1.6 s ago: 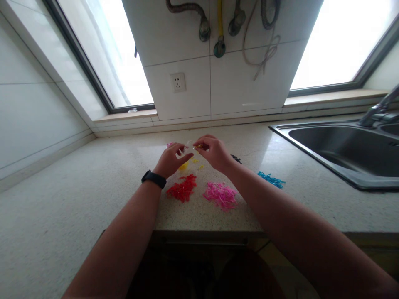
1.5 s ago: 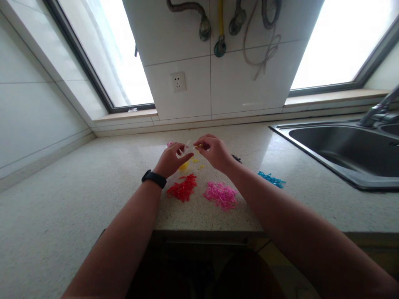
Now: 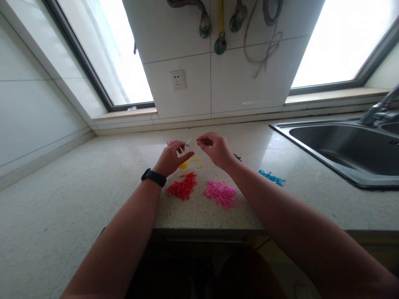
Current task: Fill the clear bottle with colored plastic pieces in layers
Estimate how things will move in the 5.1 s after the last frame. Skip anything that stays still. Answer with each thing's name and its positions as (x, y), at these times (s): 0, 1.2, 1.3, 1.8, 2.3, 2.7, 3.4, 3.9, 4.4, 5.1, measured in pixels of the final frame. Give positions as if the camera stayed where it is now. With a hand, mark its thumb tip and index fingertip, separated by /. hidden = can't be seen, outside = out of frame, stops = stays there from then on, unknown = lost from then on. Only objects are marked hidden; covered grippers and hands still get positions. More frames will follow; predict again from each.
left hand: (193, 153)/(189, 148) (194, 155)/(190, 150) (194, 155)/(189, 149) (193, 153)/(189, 149) (194, 155)/(189, 149) (194, 157)/(190, 150) (194, 157)/(190, 150) (185, 146)/(181, 144) (186, 147)/(182, 146) (194, 157)/(191, 149)
right hand: (198, 143)/(197, 142) (197, 142)/(197, 140) (198, 142)/(197, 140) (199, 142)/(198, 140) (200, 141)/(199, 139) (197, 143)/(197, 139) (197, 144)/(193, 142) (200, 160)/(197, 158) (203, 169)/(201, 170) (200, 139)/(199, 139)

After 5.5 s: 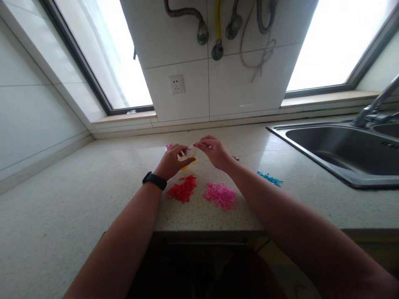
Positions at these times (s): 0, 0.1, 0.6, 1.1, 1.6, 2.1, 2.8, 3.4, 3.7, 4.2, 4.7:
clear plastic bottle: (188, 157) (187, 157) (186, 156) (185, 156) (178, 152) (179, 149) (205, 139) (207, 138) (206, 139) (204, 143) (196, 153)
bunch of yellow plastic pieces: (193, 162) (193, 162) (193, 162) (193, 162) (193, 162) (193, 162) (193, 162) (203, 163) (204, 163) (197, 160) (184, 136)
left hand: (195, 160)/(191, 152) (194, 159)/(190, 151) (192, 158)/(188, 151) (189, 155)/(186, 150) (182, 149)/(179, 147) (182, 148)/(179, 147) (189, 152)/(192, 149) (193, 163)/(200, 161) (200, 168)/(202, 162) (194, 161)/(198, 161) (179, 139)/(179, 136)
right hand: (197, 144)/(195, 146) (202, 140)/(200, 142) (213, 156)/(210, 156) (208, 158)/(206, 160) (213, 162)/(213, 162) (197, 164)/(196, 163) (203, 146)/(205, 138) (206, 143)/(208, 136) (204, 145)/(207, 138) (204, 151)/(206, 143) (198, 162)/(197, 152)

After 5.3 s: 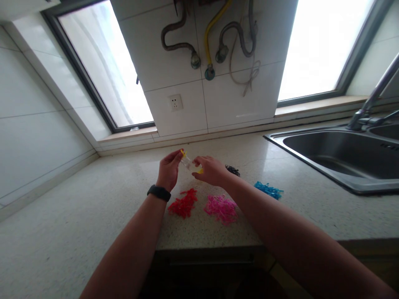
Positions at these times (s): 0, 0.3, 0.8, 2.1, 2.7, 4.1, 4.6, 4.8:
clear plastic bottle: (195, 165) (195, 165) (196, 165) (189, 164) (185, 164) (191, 169) stops
left hand: (182, 155)/(181, 151) (185, 157)/(184, 151) (186, 157)/(184, 149) (190, 161)/(188, 156) (187, 161)/(184, 156) (197, 170)/(194, 160) (195, 163)/(194, 158) (193, 161)/(194, 156)
right hand: (194, 175)/(195, 165) (195, 174)/(196, 165) (196, 173)/(197, 164) (195, 173)/(196, 165) (199, 185)/(198, 184) (198, 159)/(198, 159) (197, 157)/(196, 157) (190, 170)/(191, 164)

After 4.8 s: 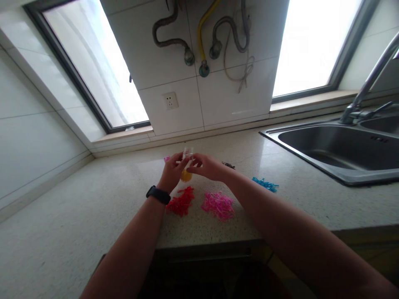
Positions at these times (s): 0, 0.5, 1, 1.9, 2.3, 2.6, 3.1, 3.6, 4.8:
clear plastic bottle: (187, 165) (196, 159) (192, 162) (188, 162) (189, 163) (190, 164) (190, 164) (192, 166) (193, 166)
bunch of black plastic pieces: hidden hidden hidden (221, 169) (220, 166) (219, 167) (217, 162) (211, 147) (205, 154)
left hand: (189, 159)/(190, 154) (183, 155)/(189, 154) (196, 172)/(196, 163) (193, 172)/(192, 165) (194, 173)/(192, 166) (194, 173)/(192, 166) (194, 173)/(192, 166) (195, 176)/(192, 167) (196, 177)/(192, 168)
right hand: (187, 169)/(187, 162) (192, 161)/(194, 157) (196, 161)/(197, 155) (227, 171)/(224, 170) (224, 167)/(222, 166) (224, 168)/(222, 166) (221, 165)/(220, 164) (212, 151)/(212, 150) (207, 157)/(202, 154)

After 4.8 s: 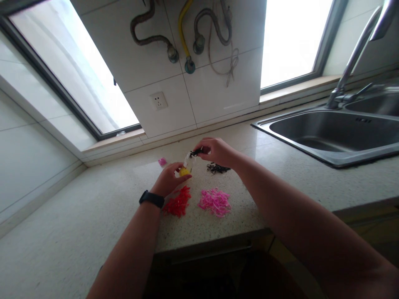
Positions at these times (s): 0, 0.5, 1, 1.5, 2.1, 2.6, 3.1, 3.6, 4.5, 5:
clear plastic bottle: (187, 165) (187, 165) (187, 165) (188, 165) (189, 161) (212, 137) (214, 137) (217, 136) (211, 140) (202, 151)
bunch of black plastic pieces: (197, 152) (196, 152) (193, 156) (192, 159) hidden hidden hidden hidden hidden hidden
bunch of black plastic pieces: hidden hidden hidden hidden hidden hidden hidden (218, 166) (214, 163) (191, 115)
left hand: (191, 176)/(187, 167) (191, 176)/(187, 167) (191, 176)/(187, 167) (191, 176)/(187, 167) (193, 173)/(190, 167) (215, 177)/(215, 173) (235, 189)/(236, 191) (216, 168)/(216, 168) (212, 167)/(213, 167) (193, 115)/(192, 111)
right hand: (199, 155)/(194, 152) (195, 155)/(190, 151) (194, 155)/(189, 156) (192, 155)/(192, 154) (191, 167)/(189, 161) (209, 139)/(211, 137) (211, 137)/(214, 134) (214, 134)/(217, 134) (209, 139)/(212, 138) (198, 151)/(201, 149)

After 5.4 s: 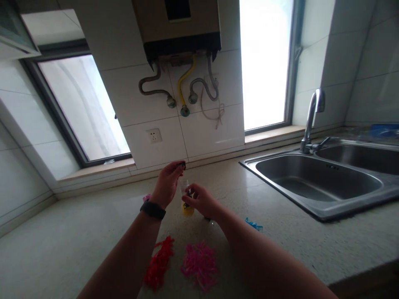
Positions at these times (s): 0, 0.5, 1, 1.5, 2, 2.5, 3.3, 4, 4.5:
bunch of black plastic pieces: (183, 165) (185, 176) (182, 176) (183, 174) hidden hidden hidden hidden hidden
left hand: (184, 167)/(185, 163) (186, 177)/(188, 173) (183, 178)/(186, 176) (183, 176)/(187, 175) (182, 175)/(188, 172) (186, 182)/(188, 173) (187, 186)/(188, 179) (185, 187)/(186, 180) (186, 189)/(187, 182)
right hand: (183, 198)/(186, 194) (184, 196)/(187, 192) (185, 194)/(189, 192) (185, 193)/(189, 191) (185, 192)/(189, 191) (186, 192)/(189, 189) (185, 195)/(188, 190) (201, 204)/(206, 199) (210, 218)/(207, 210)

